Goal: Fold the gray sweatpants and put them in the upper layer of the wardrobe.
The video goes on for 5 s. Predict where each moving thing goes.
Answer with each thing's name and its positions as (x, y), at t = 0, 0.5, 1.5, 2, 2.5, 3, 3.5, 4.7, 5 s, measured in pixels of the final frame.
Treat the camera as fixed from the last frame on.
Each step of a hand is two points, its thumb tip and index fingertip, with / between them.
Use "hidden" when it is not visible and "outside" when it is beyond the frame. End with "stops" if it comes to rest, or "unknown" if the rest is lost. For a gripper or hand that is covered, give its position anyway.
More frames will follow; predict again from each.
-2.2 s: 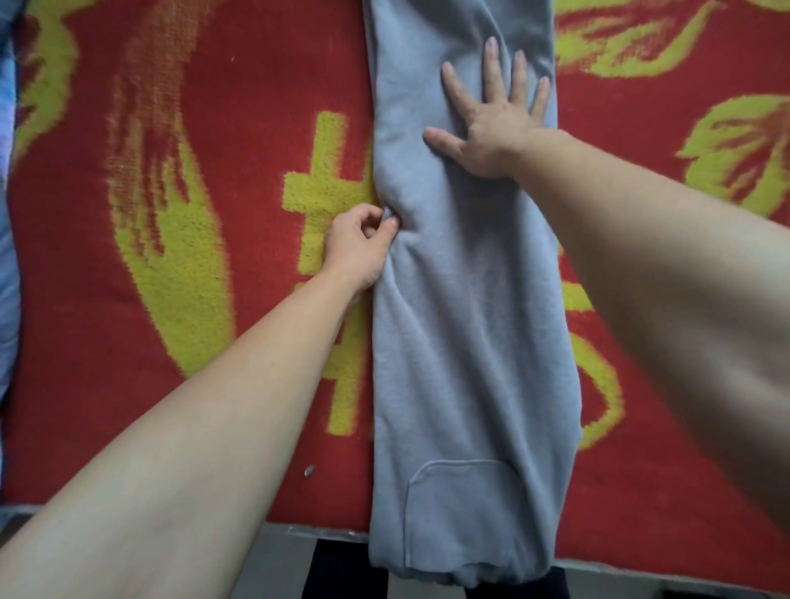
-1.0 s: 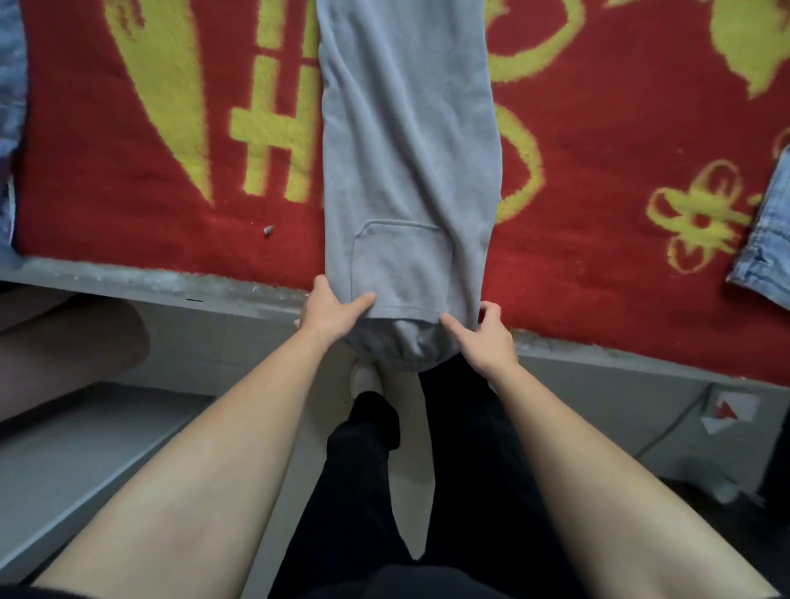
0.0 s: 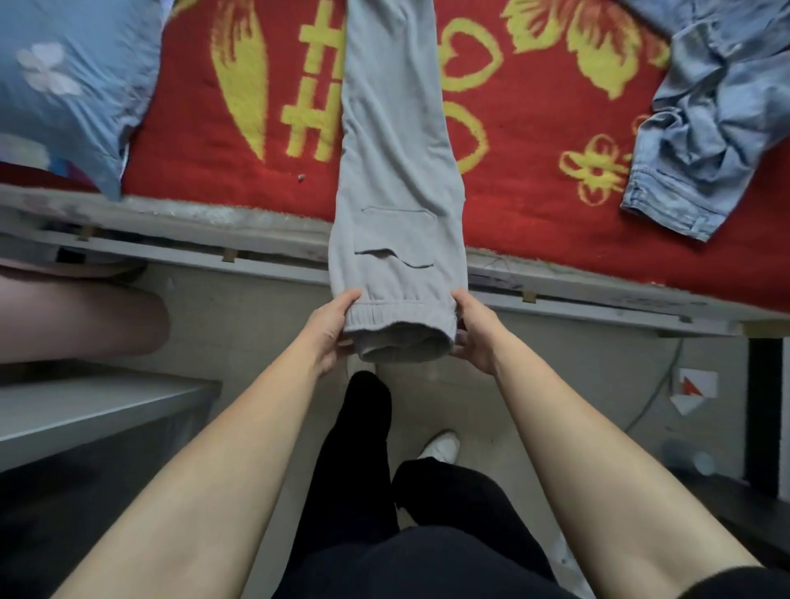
gray sweatpants: (397, 173) (415, 161) (398, 153) (400, 138) (389, 108) (390, 102) (400, 121) (400, 133) (400, 112)
left hand: (361, 293)/(371, 303) (376, 260)/(366, 269) (361, 202)/(354, 226) (368, 224)/(375, 222) (339, 145)/(352, 160) (379, 146)/(354, 98) (377, 87)/(359, 95) (364, 38)/(346, 50) (361, 23)/(364, 12)
right hand: (449, 294)/(433, 303) (462, 277)/(470, 271) (411, 280)/(416, 206) (448, 242)/(445, 228) (416, 85)/(421, 81) (420, 127)/(424, 102) (405, 87)/(426, 88) (408, 17)/(434, 43) (435, 14)/(431, 10)

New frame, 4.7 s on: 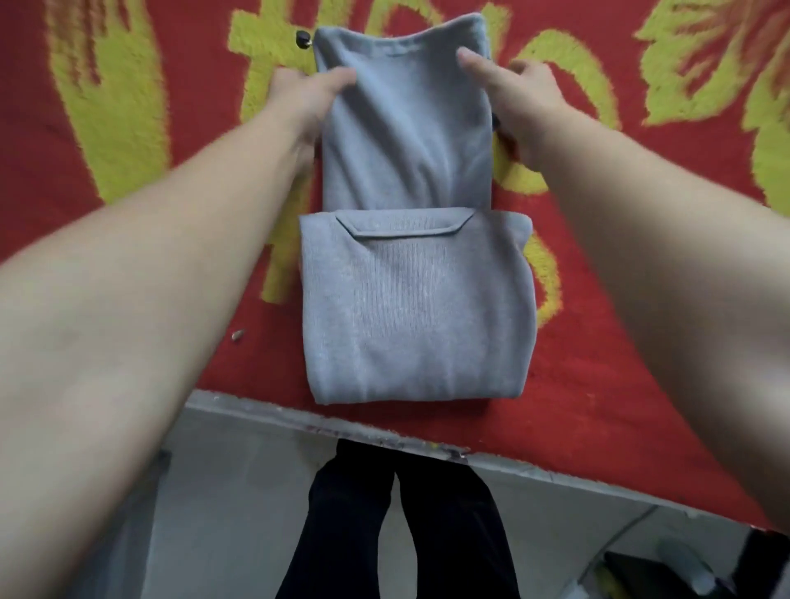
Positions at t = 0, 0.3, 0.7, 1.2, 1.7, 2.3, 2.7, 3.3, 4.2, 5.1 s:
gray sweatpants: (413, 253) (417, 249) (424, 327) (418, 338) (417, 323) (417, 403) hidden hidden hidden hidden
left hand: (358, 75)/(322, 79) (351, 70)/(360, 37) (326, 305)/(346, 276) (391, 331)/(352, 351) (377, 288)/(379, 222) (345, 375)/(357, 349) unknown
right hand: (455, 49)/(496, 78) (517, 60)/(508, 37) (546, 293)/(509, 266) (480, 366)/(468, 347) (440, 300)/(437, 250) (475, 367)/(467, 327) unknown

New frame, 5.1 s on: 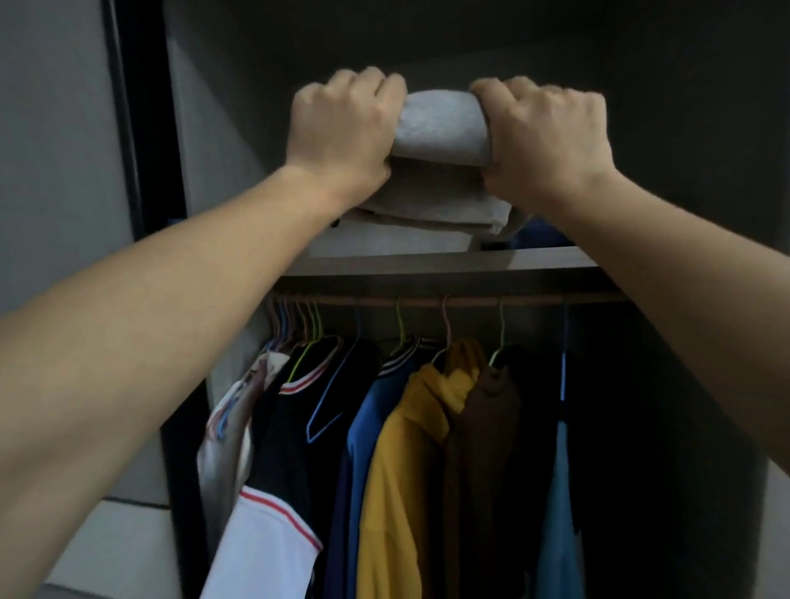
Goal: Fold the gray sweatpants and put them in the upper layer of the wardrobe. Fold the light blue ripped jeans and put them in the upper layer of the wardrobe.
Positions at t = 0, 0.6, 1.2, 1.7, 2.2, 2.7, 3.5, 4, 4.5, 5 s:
gray sweatpants: (438, 161) (414, 173) (431, 240) (429, 235) (429, 235) (429, 235) hidden hidden hidden hidden
left hand: (372, 140)/(384, 90) (373, 176)/(374, 147) (403, 252)/(400, 237) (394, 172)/(379, 144) (413, 168)/(389, 126) (471, 366)/(447, 276) unknown
right hand: (492, 149)/(490, 82) (434, 166)/(429, 136) (435, 254)/(439, 230) (444, 184)/(456, 148) (491, 179)/(508, 124) (736, 431)/outside unknown

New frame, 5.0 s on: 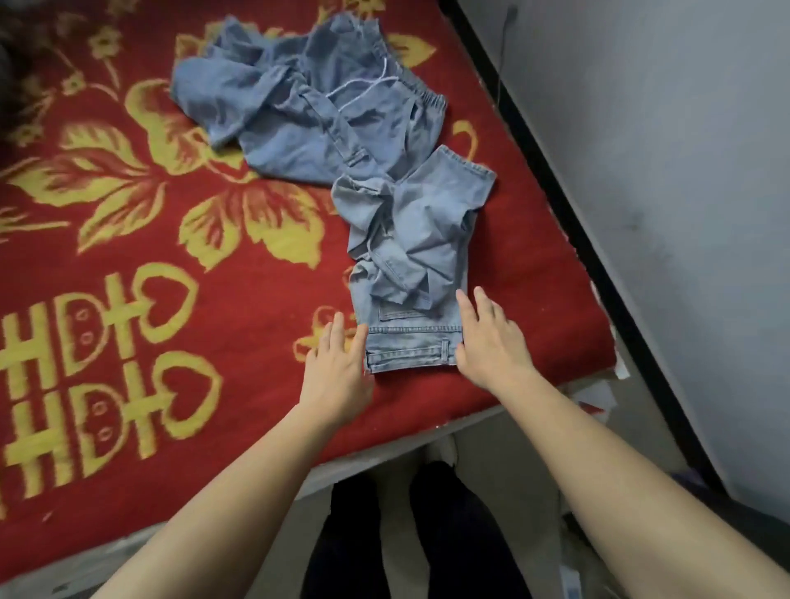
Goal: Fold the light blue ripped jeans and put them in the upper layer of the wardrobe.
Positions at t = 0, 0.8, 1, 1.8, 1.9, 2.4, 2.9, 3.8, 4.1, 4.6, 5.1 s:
light blue ripped jeans: (413, 253) (413, 251) (409, 260) (404, 271) (404, 272) (402, 265) (295, 256) outside outside outside outside
left hand: (370, 371)/(361, 318) (353, 340)/(354, 351) (334, 363)/(342, 362) (378, 375)/(368, 389) (377, 367)/(367, 387) (368, 357)/(368, 373) outside/(1, 276) unknown
right hand: (460, 341)/(465, 286) (424, 321)/(464, 316) (414, 357)/(443, 349) (429, 402)/(417, 374) (423, 399)/(409, 374) (403, 393)/(386, 372) (342, 198)/(337, 161) unknown

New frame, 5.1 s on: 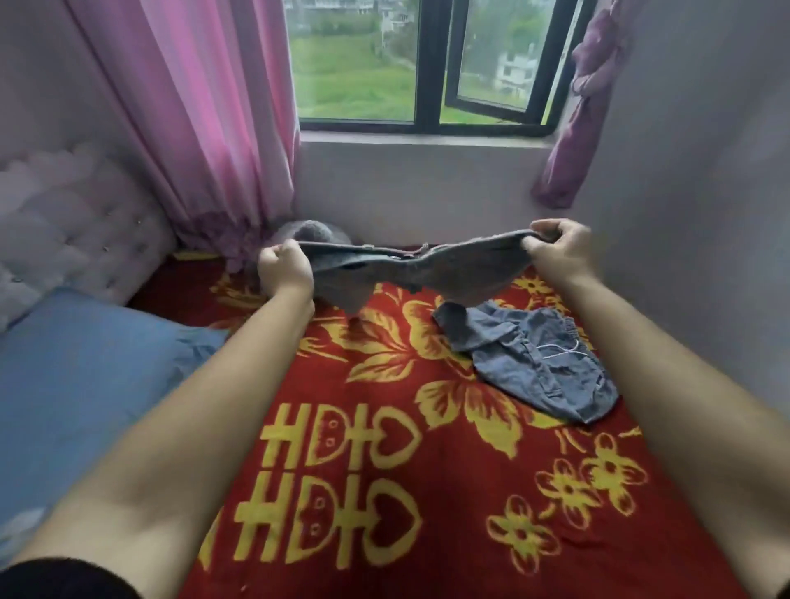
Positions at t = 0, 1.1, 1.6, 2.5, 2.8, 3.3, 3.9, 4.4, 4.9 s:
light blue ripped jeans: (413, 269) (418, 482) (414, 495) (413, 511) (410, 518) (398, 502) (368, 499) (371, 511) (378, 546)
left hand: (289, 246)/(295, 250) outside/(331, 598) outside/(406, 585) outside outside/(480, 595) (432, 585)/(427, 583) outside (327, 556)/(320, 575) outside
right hand: (521, 237)/(526, 229) outside (505, 585)/(519, 596) (500, 515)/(507, 517) (500, 514)/(505, 513) (443, 477)/(437, 464) (340, 526)/(329, 521) (407, 522)/(411, 543) outside

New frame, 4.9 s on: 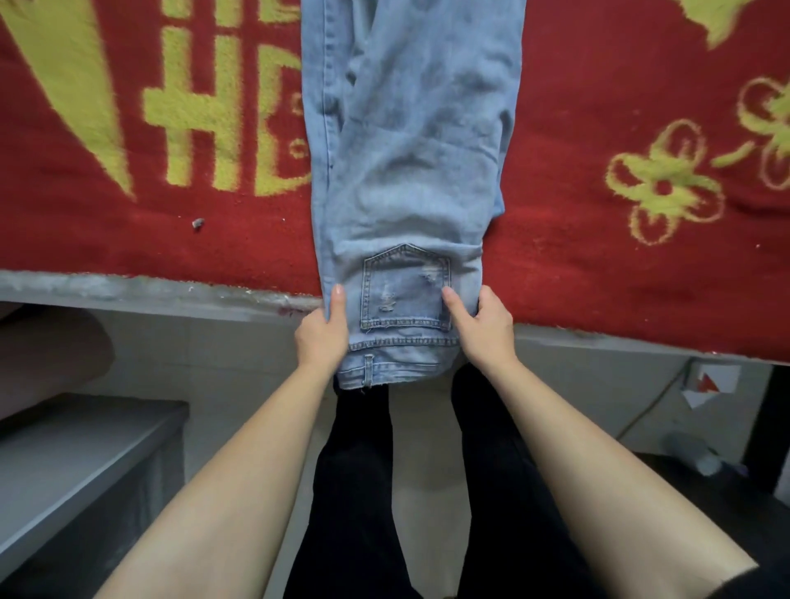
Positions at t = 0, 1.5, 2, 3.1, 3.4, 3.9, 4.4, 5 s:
light blue ripped jeans: (410, 179) (416, 66) (421, 73) (389, 62) (389, 71) (391, 115) (391, 185) (392, 130)
left hand: (337, 285)/(340, 332) (388, 89)/(354, 56) (384, 26)/(368, 39) outside (349, 4)/outside (345, 229)/(308, 227) (353, 362)/(341, 349) (258, 219)/(278, 224)
right hand: (451, 289)/(468, 313) (458, 72)/(468, 23) outside outside outside (446, 220)/(484, 227) (434, 345)/(436, 343) (530, 217)/(470, 235)

